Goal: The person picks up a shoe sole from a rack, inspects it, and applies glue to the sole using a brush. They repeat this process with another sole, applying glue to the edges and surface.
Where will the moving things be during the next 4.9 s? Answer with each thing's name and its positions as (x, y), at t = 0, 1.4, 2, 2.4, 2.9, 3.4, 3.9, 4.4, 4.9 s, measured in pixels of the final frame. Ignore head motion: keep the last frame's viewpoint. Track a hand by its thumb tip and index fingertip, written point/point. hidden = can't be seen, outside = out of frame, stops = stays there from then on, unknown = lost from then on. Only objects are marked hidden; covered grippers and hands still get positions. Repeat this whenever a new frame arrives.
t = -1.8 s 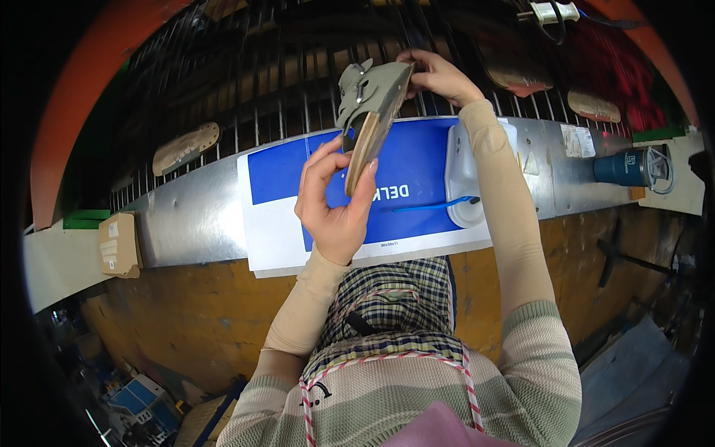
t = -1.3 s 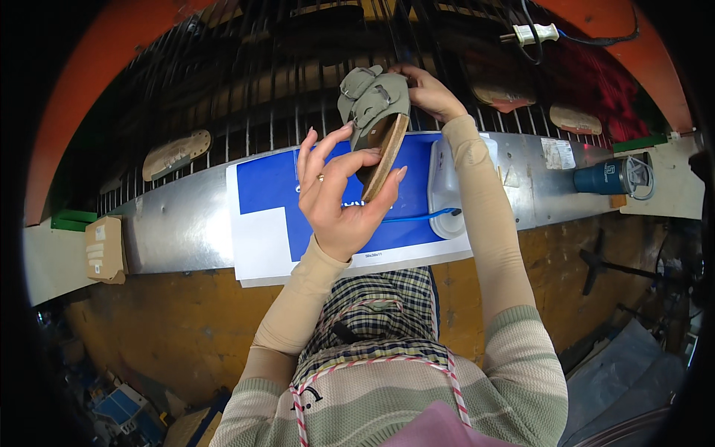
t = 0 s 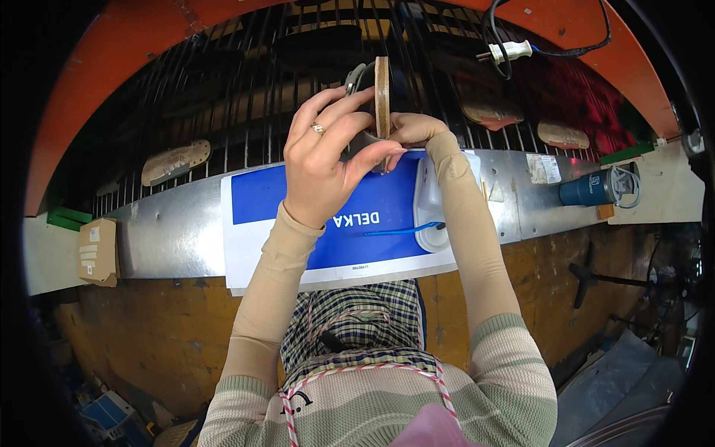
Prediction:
olive buckled sandal with cork sole: (374, 103) (343, 115) (336, 123) (333, 129) (329, 127) (325, 127) (320, 122) (307, 113) (329, 109)
left hand: (397, 150)/(372, 114) (306, 59)/(310, 66) (280, 63)/(286, 63) (269, 73)/(275, 70) (261, 79)/(273, 87) (256, 87)/(273, 95) (245, 73)/(258, 80) (240, 92)/(250, 97) (294, 114)/(294, 117)
right hand: (388, 149)/(375, 154) (394, 178)/(380, 176) (395, 182)/(380, 179) (395, 175)/(379, 174) (401, 165)/(374, 166) (399, 157)/(374, 159) (400, 158)/(373, 154) (378, 114)/(365, 116) (392, 95)/(392, 91)

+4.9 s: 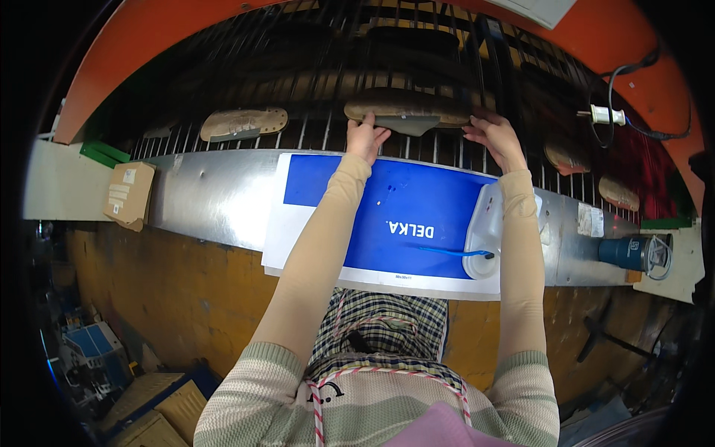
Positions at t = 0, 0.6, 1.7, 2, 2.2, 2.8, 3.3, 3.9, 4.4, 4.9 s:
olive buckled sandal with cork sole: (408, 114) (414, 113) (413, 118) (411, 114) (414, 112) (431, 111) stops
olive buckled sandal with cork sole: (413, 42) (413, 42) (413, 42) (413, 42) (419, 45) (435, 53) (448, 60) (402, 102) (381, 108) (388, 137)
left hand: (372, 110)/(371, 111) (362, 132)/(347, 119) (371, 136)/(365, 139) (372, 137)/(364, 140) (374, 139)/(366, 143) (377, 144)/(367, 147) (373, 137)/(364, 140) (377, 114)/(366, 109) (367, 120)/(371, 113) (377, 130)/(372, 146)
right hand: (472, 117)/(471, 112) (472, 126)/(469, 123) (463, 138)/(465, 135) (462, 139)/(463, 135) (462, 134)/(467, 132) (476, 76)/(481, 70) (500, 61)/(492, 62) (484, 105)/(476, 104) (474, 118)/(465, 106) (452, 170)/(430, 161)

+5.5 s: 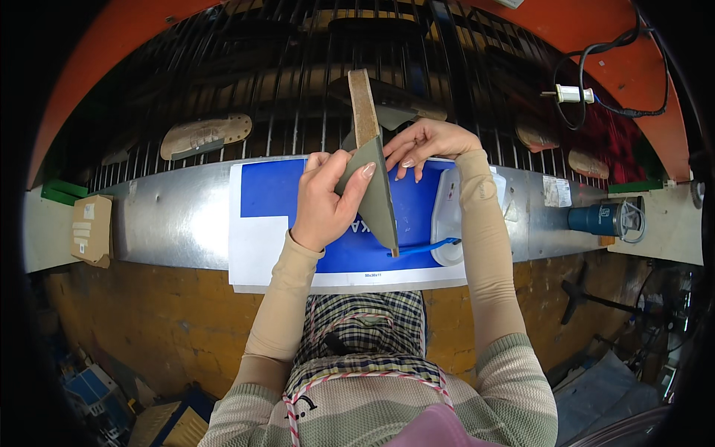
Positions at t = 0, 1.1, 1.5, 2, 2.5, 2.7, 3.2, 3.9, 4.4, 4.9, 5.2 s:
olive buckled sandal with cork sole: (371, 165) (369, 157) (362, 148) (358, 141) (353, 138) (329, 138) (303, 139) (290, 163) (291, 175) (286, 210) (282, 213)
left hand: (371, 170)/(362, 168) (346, 118)/(351, 141) (317, 111)/(335, 127) (305, 116)/(325, 121) (303, 126)/(319, 125) (305, 132)/(316, 130) (289, 141)/(311, 128) (284, 144)/(289, 154) (284, 156)/(292, 162) (278, 176)/(277, 191) (276, 178)/(278, 188)
right hand: (407, 162)/(383, 154) (404, 154)/(383, 149) (399, 144)/(381, 142) (399, 137)/(382, 134) (403, 132)/(383, 132) (402, 130)/(381, 132) (400, 131)/(379, 132) (400, 132)/(372, 112) stops

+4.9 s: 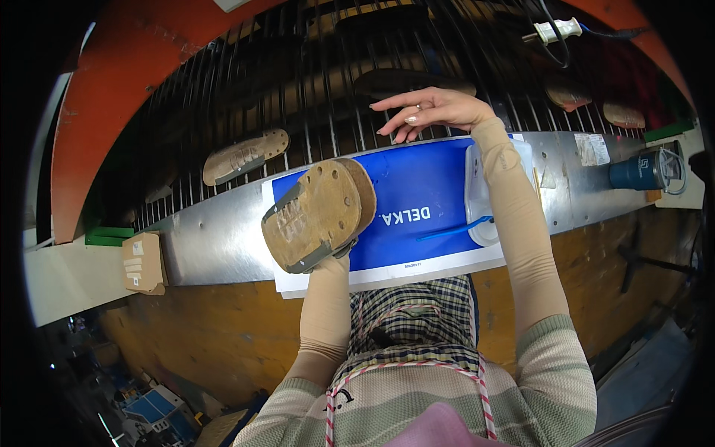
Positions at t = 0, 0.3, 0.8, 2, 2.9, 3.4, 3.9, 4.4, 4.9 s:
olive buckled sandal with cork sole: (411, 83) (411, 83) (411, 83) (411, 83) (411, 83) (415, 89) (401, 99) (406, 93) (406, 93)
olive buckled sandal with cork sole: (318, 216) (317, 219) (305, 183) (412, 32) (403, 37) (402, 35) stops
olive buckled sandal with cork sole: (246, 156) (246, 156) (246, 156) (246, 156) (246, 156) (246, 156) (246, 156) (262, 145) (385, 153)
left hand: (296, 189)/(301, 202) (295, 191)/(299, 200) (296, 164)/(304, 176) (308, 140)/(324, 135) (308, 139)/(326, 135) (309, 136)/(328, 132) (276, 137)/(274, 139) (217, 147)/(222, 143) (347, 201)/(335, 192)
right hand: (406, 122)/(377, 108) (404, 121)/(376, 110) (406, 120)/(378, 111) (460, 24)/(445, 24) (449, 47)/(456, 37) (409, 99)/(413, 63) (421, 102)/(420, 69) (408, 126)/(406, 116) (423, 76)/(410, 83)

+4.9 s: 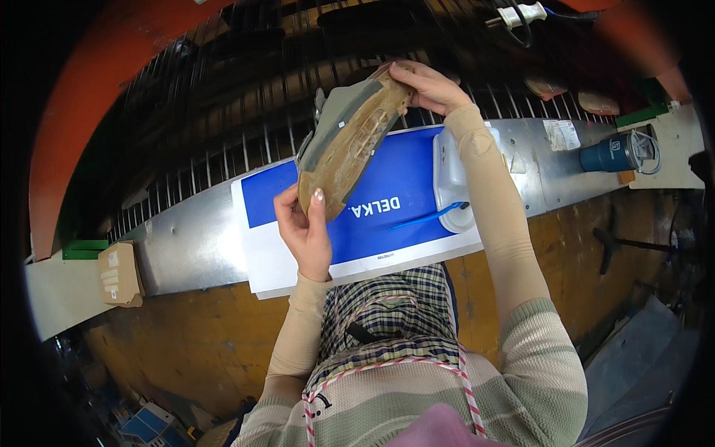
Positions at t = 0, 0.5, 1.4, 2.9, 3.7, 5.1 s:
olive buckled sandal with cork sole: (351, 140) (363, 148) (370, 166) (366, 136) (356, 125) (329, 135)
left hand: (316, 194)/(303, 186) (363, 218)/(346, 212) (378, 237)/(361, 236) (368, 200)/(348, 188) (336, 187)/(323, 178) (264, 160)/(268, 144)
right hand: (389, 66)/(377, 74) (388, 75)/(369, 69) (394, 72)/(357, 82) (393, 54)/(375, 67) (395, 53)/(380, 53) (371, 90)/(387, 110)

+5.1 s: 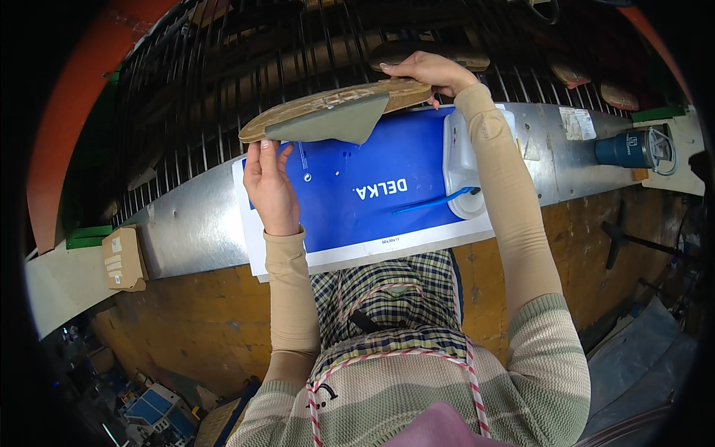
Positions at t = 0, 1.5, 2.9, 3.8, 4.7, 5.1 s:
olive buckled sandal with cork sole: (333, 113) (332, 126) (326, 137) (320, 136) (328, 136) (328, 135)
left hand: (264, 140)/(268, 123) (277, 53)/(297, 57) (263, 57)/(292, 57) (247, 58)/(276, 54) (264, 60)/(284, 67) (265, 65)/(284, 67)
right hand: (380, 66)/(397, 87) (388, 111)/(376, 117) (386, 108)/(376, 107) stops

